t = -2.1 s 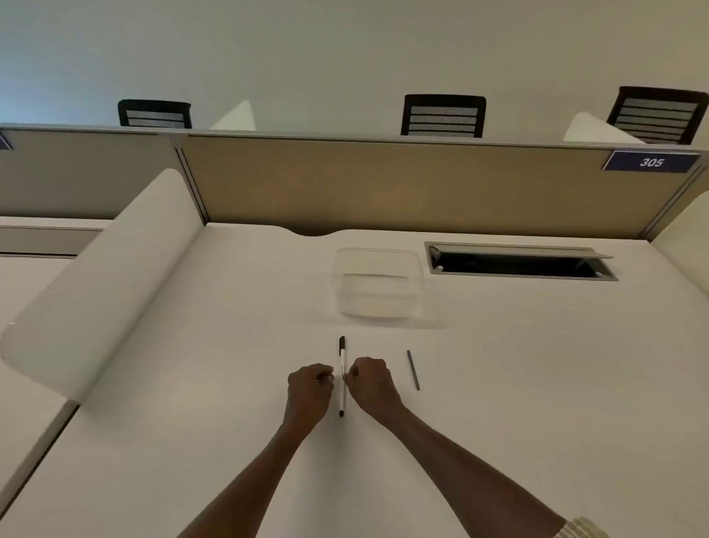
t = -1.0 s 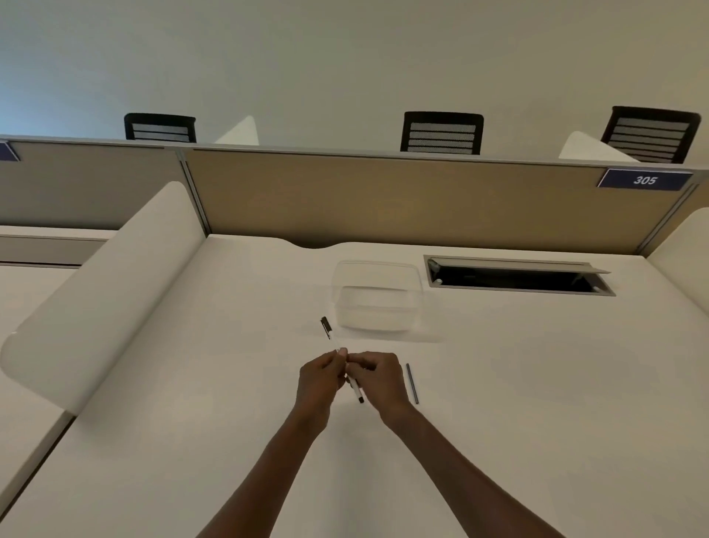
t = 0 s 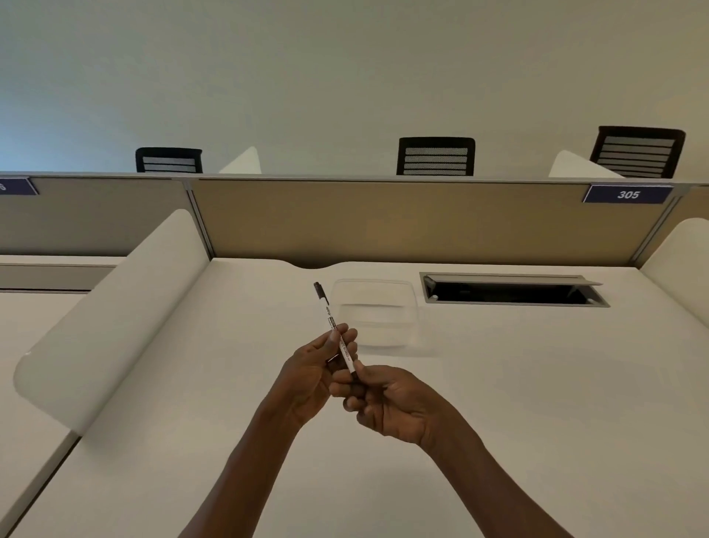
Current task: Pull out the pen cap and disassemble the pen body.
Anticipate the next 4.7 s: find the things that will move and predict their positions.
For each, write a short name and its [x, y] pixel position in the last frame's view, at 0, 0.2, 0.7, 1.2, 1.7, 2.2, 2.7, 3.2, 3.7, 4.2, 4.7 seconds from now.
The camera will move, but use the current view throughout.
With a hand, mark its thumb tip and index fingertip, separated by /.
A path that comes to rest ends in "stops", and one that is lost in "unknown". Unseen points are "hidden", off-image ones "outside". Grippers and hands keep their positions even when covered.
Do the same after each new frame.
white pen with black cap: [336, 331] [332, 326] [325, 323] [327, 318] [321, 325] [322, 318] [318, 329] [322, 321] [311, 334] [313, 322] [311, 326]
left hand: [336, 335]/[350, 330] [336, 333]/[347, 329] [335, 326]/[344, 322] [333, 322]/[344, 317] [331, 325]/[342, 324] [331, 323]/[339, 318] [329, 328]/[339, 327] [328, 324]/[338, 319] [325, 332]/[335, 333] [322, 324]/[331, 320] [322, 324]/[332, 323]
right hand: [351, 363]/[336, 378] [360, 359]/[355, 374] [365, 352]/[360, 367] [362, 344]/[357, 358] [362, 346]/[360, 358] [361, 338]/[350, 357] [357, 347]/[358, 358] [353, 345]/[348, 357] [359, 354]/[357, 353] [352, 336]/[344, 359] [353, 348]/[359, 355]

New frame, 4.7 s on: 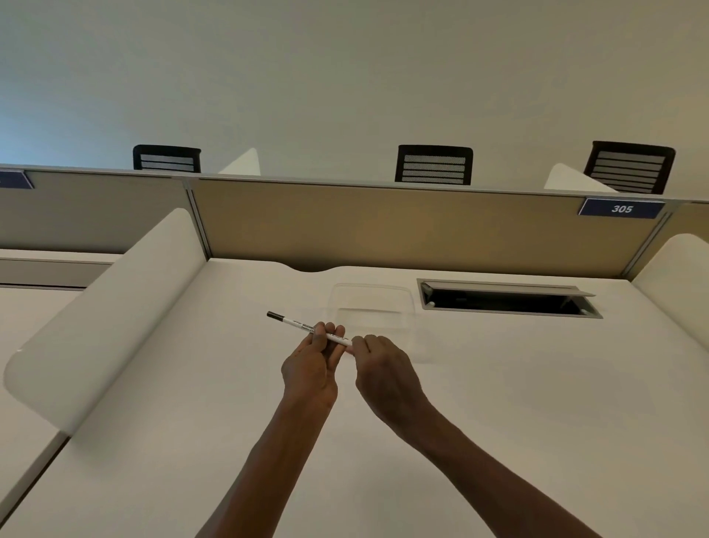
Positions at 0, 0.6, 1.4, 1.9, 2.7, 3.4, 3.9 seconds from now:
white pen with black cap: [311, 329] [308, 326] [312, 318] [312, 322] [310, 323] [297, 330] [304, 344]
right hand: [353, 353]/[359, 359] [349, 337]/[344, 361] [346, 338]/[338, 354] [341, 332]/[343, 349] [353, 323]/[348, 347] [356, 341]/[353, 341] [348, 341]/[350, 346]

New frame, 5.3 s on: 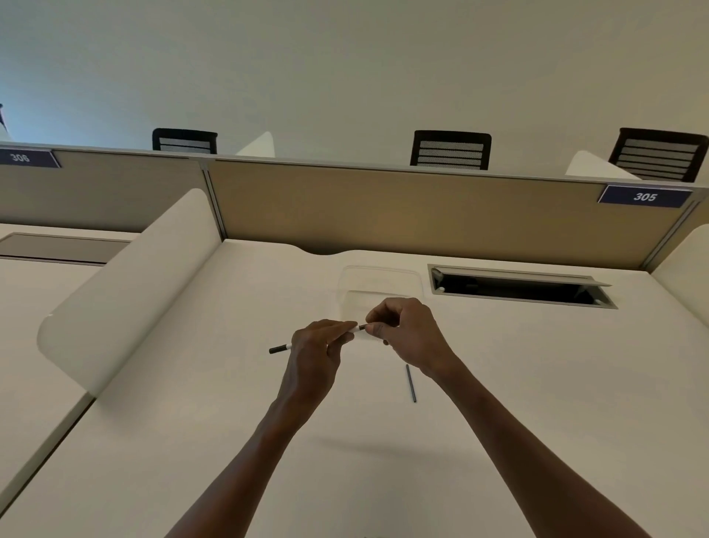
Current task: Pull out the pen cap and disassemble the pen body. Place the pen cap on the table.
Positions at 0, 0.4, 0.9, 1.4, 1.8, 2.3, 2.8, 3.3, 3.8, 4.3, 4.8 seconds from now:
white pen with black cap: [315, 339] [317, 341] [316, 341] [314, 343] [308, 345] [313, 355] [323, 349] [330, 347] [336, 337] [369, 327] [382, 339]
short black pen end plug: [363, 327] [369, 326] [369, 328] [368, 332] [378, 339] [386, 377] stops
left hand: [343, 335]/[353, 320] [344, 335]/[354, 320] [343, 335]/[354, 321] [342, 339]/[352, 326] [334, 336]/[343, 324] [333, 350]/[341, 339] [339, 347]/[346, 336] [345, 346]/[352, 334] [353, 335]/[360, 321] [371, 327]/[377, 313] [380, 338]/[387, 314]
right hand: [367, 329]/[368, 325] [370, 305]/[378, 331] [373, 329]/[372, 321] [376, 328]/[373, 336] [390, 341]/[383, 337] [387, 390]/[389, 388] [388, 376]/[393, 382] [383, 384]/[396, 389] [395, 353]/[391, 358] [355, 337]/[346, 340] [370, 347]/[369, 345]

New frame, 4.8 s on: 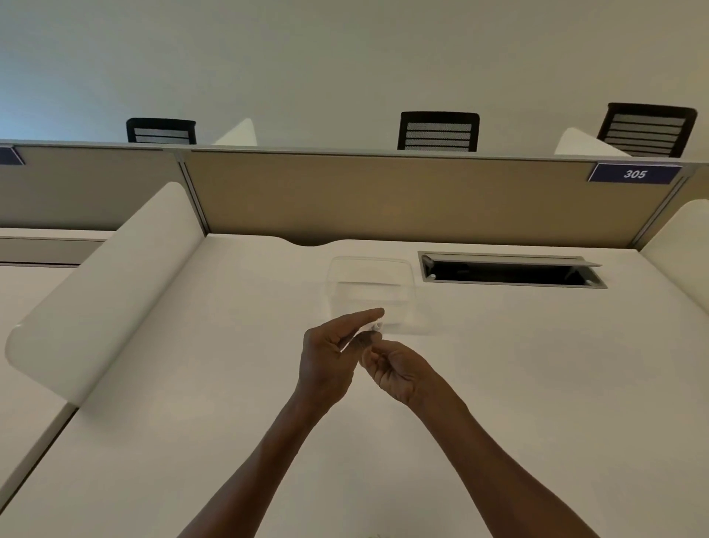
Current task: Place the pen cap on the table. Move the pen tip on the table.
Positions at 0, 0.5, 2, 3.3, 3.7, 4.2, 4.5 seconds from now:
white pen with black cap: [372, 335] [389, 345] [332, 347] [330, 336] [330, 351] [331, 351] [331, 336]
left hand: [369, 335]/[376, 310] [321, 355]/[312, 333] [304, 380]/[283, 358] stops
right hand: [360, 343]/[359, 341] [386, 340]/[381, 342] [338, 342]/[334, 323] [335, 332]/[334, 313] [333, 348]/[326, 334] [334, 347]/[328, 331] [337, 332]/[336, 314]

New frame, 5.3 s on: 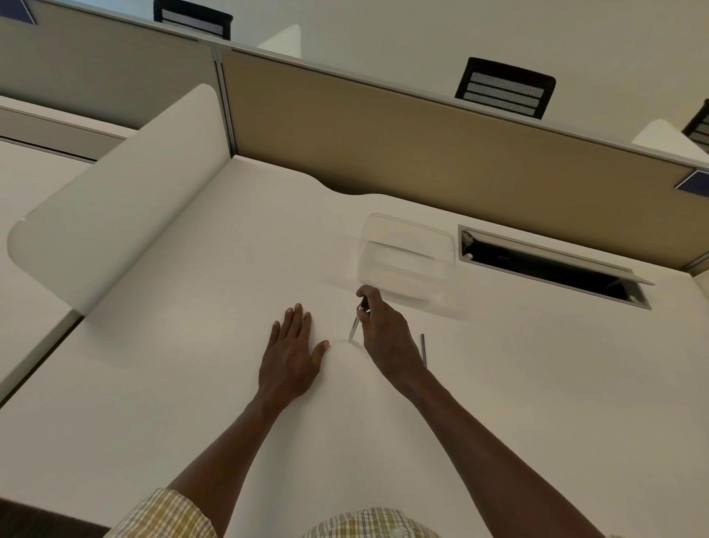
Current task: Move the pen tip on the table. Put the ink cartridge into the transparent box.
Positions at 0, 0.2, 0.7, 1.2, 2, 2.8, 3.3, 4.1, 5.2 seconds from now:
white pen with black cap: [359, 317] [362, 312] [360, 307] [358, 316] [365, 287] [372, 284] [359, 290] [323, 289] [323, 293]
thin dark ink cartridge: hidden hidden hidden hidden [349, 313] [339, 348] [339, 348] [339, 348] [344, 345]
left hand: [322, 340]/[303, 312] [322, 339]/[303, 311] [322, 340]/[303, 312] [322, 340]/[303, 312] [322, 340]/[302, 312] [299, 332]/[299, 310] [332, 298]/[335, 276] [327, 295]/[334, 287] [326, 297]/[330, 290]
right hand: [361, 313]/[358, 295] [368, 306]/[368, 287] [364, 301]/[363, 286] [363, 313]/[357, 298] [373, 282]/[372, 263] [381, 278]/[382, 258] [362, 281]/[368, 251] [368, 286]/[365, 287] [342, 339]/[353, 341]

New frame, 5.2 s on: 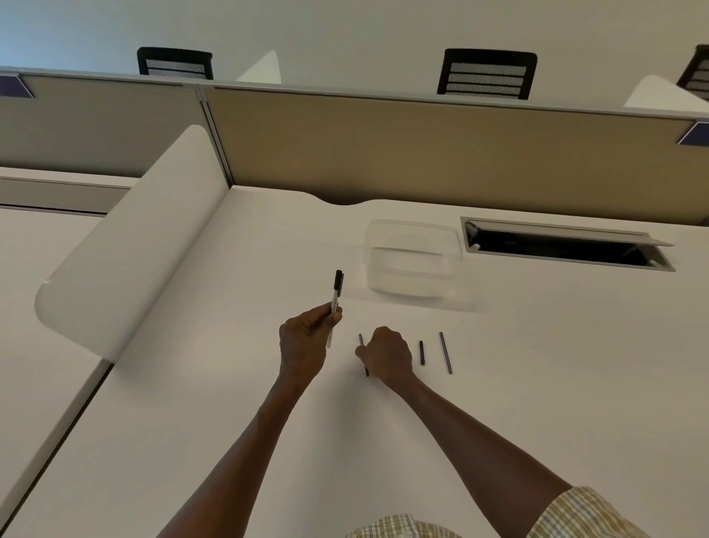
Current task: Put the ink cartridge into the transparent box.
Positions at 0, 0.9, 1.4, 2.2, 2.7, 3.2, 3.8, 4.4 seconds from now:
white pen with black cap: [335, 308] [346, 279] [352, 265] [364, 281] [365, 303] [359, 315] [353, 314] [349, 309]
thin dark ink cartridge: [363, 355] [412, 237] [408, 256] [413, 264] stops
thin blue-grey ink cartridge: [445, 353] [445, 353] [445, 353] [445, 353] [445, 353] [445, 353] [449, 356] [459, 363]
left hand: [338, 312]/[341, 304] [349, 284]/[351, 276] [355, 270]/[357, 261] [369, 288]/[370, 278] [371, 309]/[371, 300] [366, 320]/[367, 311] [359, 318]/[360, 309] [355, 312]/[359, 304]
right hand: [361, 349]/[372, 350] [418, 238]/[420, 239] [416, 256]/[417, 258] [445, 246]/[446, 256] [464, 334]/[462, 339] [445, 350]/[447, 332] [455, 343]/[448, 340] [459, 347]/[458, 342]

